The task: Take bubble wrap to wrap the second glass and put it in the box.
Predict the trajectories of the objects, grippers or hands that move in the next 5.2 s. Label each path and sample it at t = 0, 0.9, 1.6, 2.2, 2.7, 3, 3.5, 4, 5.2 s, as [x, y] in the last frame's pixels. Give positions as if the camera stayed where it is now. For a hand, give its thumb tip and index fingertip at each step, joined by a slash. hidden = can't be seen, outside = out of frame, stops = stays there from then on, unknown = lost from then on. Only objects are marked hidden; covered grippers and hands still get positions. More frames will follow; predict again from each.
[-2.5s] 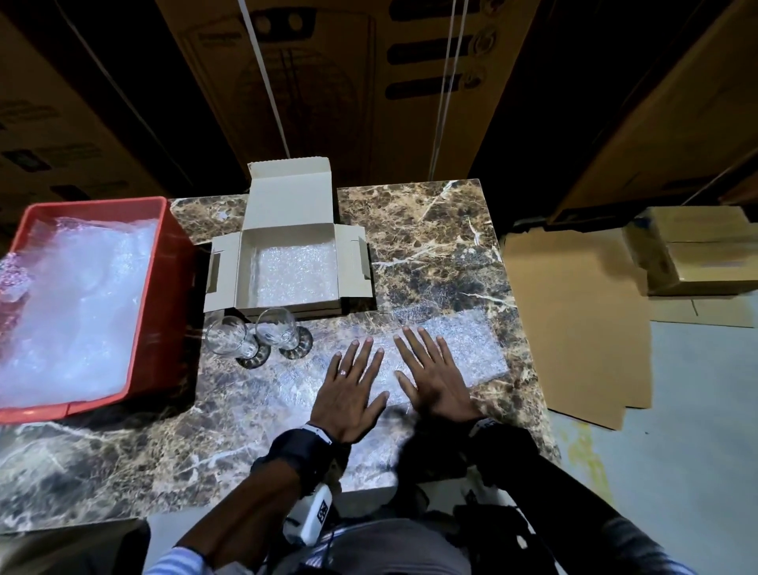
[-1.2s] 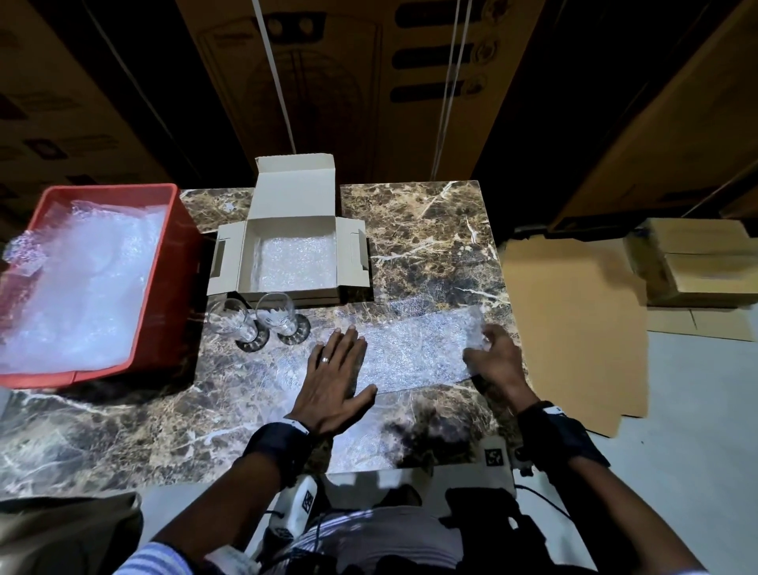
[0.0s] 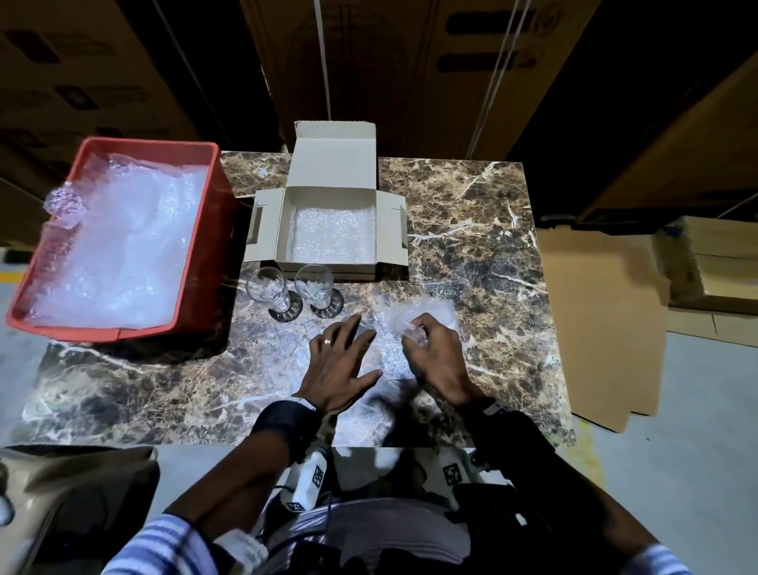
clear bubble wrap sheet: [393, 336] [402, 329] [410, 330] [407, 330] [407, 335] [405, 336] [410, 339] [429, 321] [327, 191]
left hand: [381, 372]/[373, 332] [399, 336]/[370, 292] [406, 323]/[385, 287] [402, 350]/[406, 317] [402, 362]/[400, 324] [401, 371]/[391, 319] [405, 385]/[389, 318] [422, 365]/[403, 296] [301, 198]/[311, 179]
right hand: [400, 336]/[407, 329] [400, 345]/[419, 313] [410, 352]/[415, 318] [407, 351]/[416, 310] [417, 350]/[425, 318] [418, 351]/[437, 311] [440, 329]/[458, 299] [450, 311]/[450, 305] [367, 201]/[367, 154]

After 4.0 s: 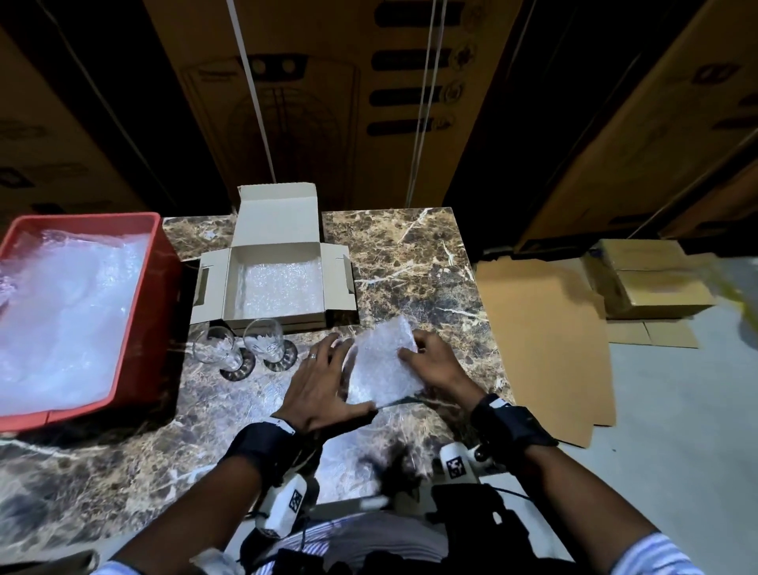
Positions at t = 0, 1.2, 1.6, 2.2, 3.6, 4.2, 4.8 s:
clear bubble wrap sheet: [379, 362] [273, 251] [274, 278] [274, 291] [278, 291] stops
left hand: [376, 406]/[353, 340] [245, 258]/[253, 240] [235, 296]/[246, 271] [241, 299]/[246, 283] [246, 313]/[245, 278] [136, 280]/[139, 264] [74, 374]/[70, 346]
right hand: [399, 349]/[399, 344] [309, 254]/[305, 213] [308, 278]/[301, 259] [309, 290]/[299, 269] [311, 294]/[298, 268] [185, 279]/[177, 271] [82, 352]/[82, 333]

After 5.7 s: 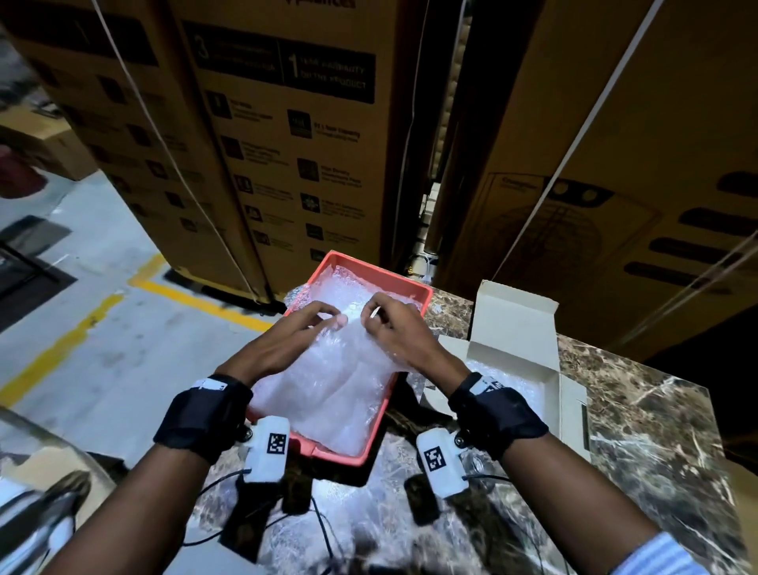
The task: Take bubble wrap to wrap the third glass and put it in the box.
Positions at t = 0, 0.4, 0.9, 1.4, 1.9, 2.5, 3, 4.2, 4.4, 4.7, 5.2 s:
clear bubble wrap sheet: [338, 356] [371, 329] [464, 366] [603, 461] [644, 566] outside outside outside outside outside [646, 565]
left hand: [342, 314]/[344, 316] [362, 307]/[372, 309] [439, 303]/[440, 295] [594, 470]/[566, 402] [587, 490]/[597, 488] outside/[567, 515] outside [639, 569]/[609, 529] outside/[620, 539] [606, 568]/[598, 519] [575, 526]/[570, 525]
right hand: [367, 318]/[365, 321] [403, 299]/[402, 294] [512, 342]/[512, 311] [690, 436]/[655, 426] [757, 563]/outside outside outside outside outside outside outside

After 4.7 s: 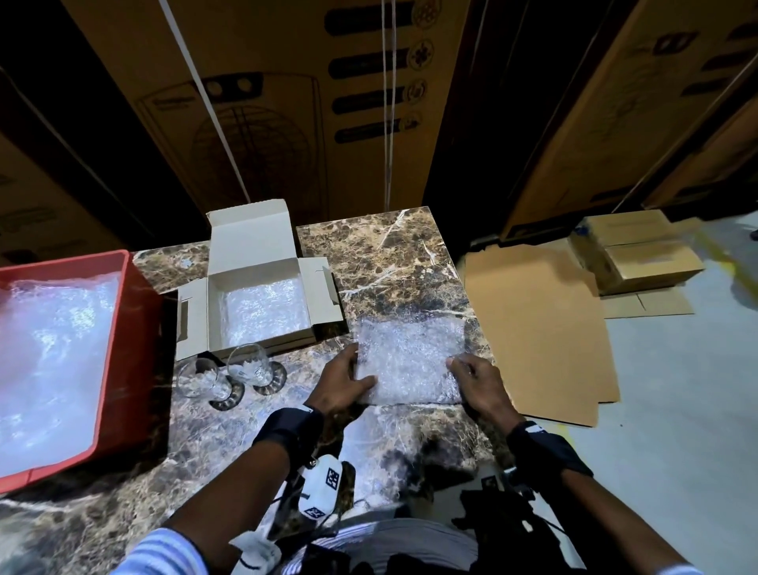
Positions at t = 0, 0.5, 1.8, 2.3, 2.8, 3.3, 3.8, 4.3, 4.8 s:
clear bubble wrap sheet: [410, 362] [403, 355] [388, 355] [394, 356] [399, 352] [399, 354] [398, 362] [397, 372] [394, 362]
left hand: [375, 377]/[366, 348] [354, 364]/[351, 365] [366, 401]/[366, 334] [363, 406]/[364, 327] [368, 418]/[379, 357] [362, 393]/[365, 378] [356, 401]/[362, 378] [363, 384]/[359, 380] [356, 393]/[350, 335]
right hand: [449, 361]/[459, 380] [441, 348]/[459, 360] [391, 367]/[403, 329] [402, 371]/[418, 325] [425, 397]/[419, 380] [422, 399]/[419, 382] [437, 401]/[431, 393] [436, 409]/[428, 388] [447, 372]/[445, 357]

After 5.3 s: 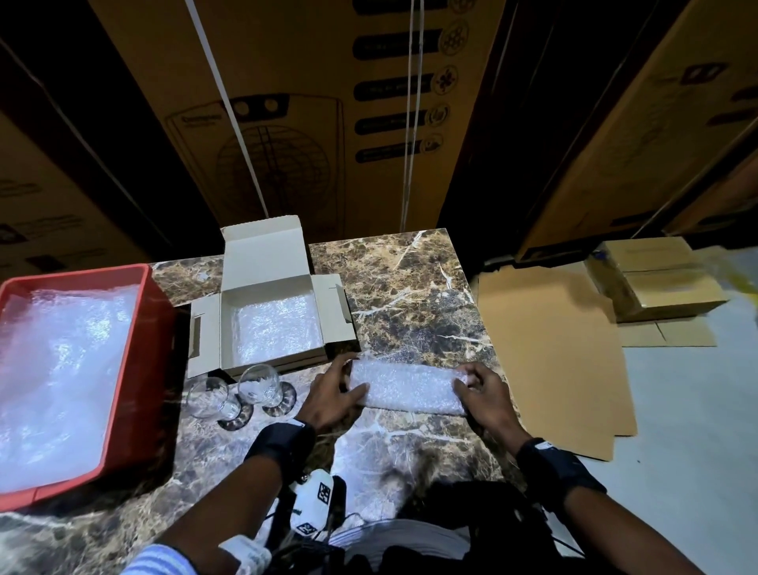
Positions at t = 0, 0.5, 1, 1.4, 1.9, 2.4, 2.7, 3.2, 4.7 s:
left hand: [371, 385]/[361, 356] [367, 391]/[373, 377] [368, 404]/[378, 385] [362, 400]/[364, 368] [361, 401]/[362, 365] [364, 417]/[372, 398] [362, 421]/[370, 399] [366, 400]/[366, 398] [376, 410]/[378, 397]
right hand: [456, 382]/[456, 371] [451, 383]/[461, 369] [404, 403]/[392, 374] [401, 408]/[397, 376] [424, 420]/[436, 381] [429, 427]/[421, 411] [441, 426]/[432, 418] [439, 414]/[438, 419] [435, 394]/[432, 383]

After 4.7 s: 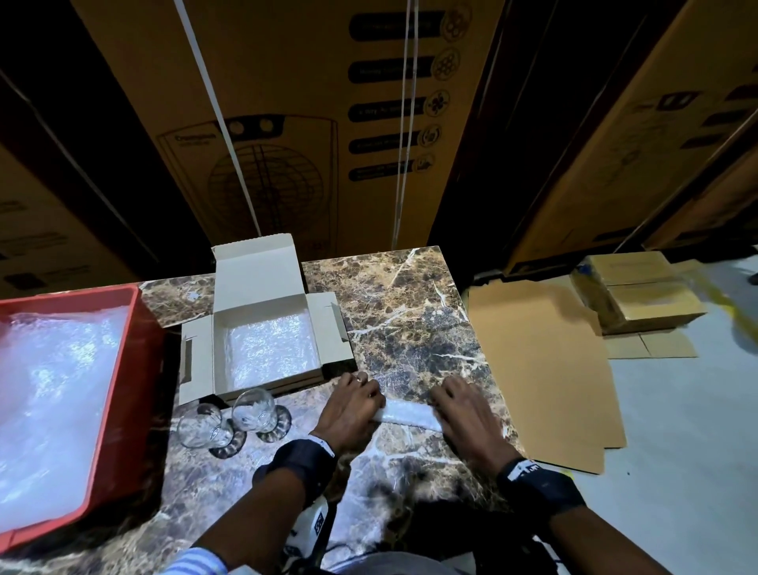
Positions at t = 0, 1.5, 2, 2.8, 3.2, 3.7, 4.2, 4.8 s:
clear bubble wrap sheet: [409, 414] [405, 439] [384, 430] [380, 423] [371, 422] stops
left hand: [374, 433]/[375, 420] [375, 440]/[373, 433] [398, 454]/[384, 426] [375, 441]/[359, 411] [384, 438]/[362, 396] [374, 444]/[343, 371] [389, 457]/[383, 430] [383, 448]/[376, 435]
right hand: [433, 415]/[430, 404] [444, 479]/[433, 472] [408, 485]/[397, 473] [378, 409]/[377, 379] [364, 408]/[365, 384] [353, 402]/[355, 386] [353, 404]/[373, 386] [374, 412]/[364, 408]

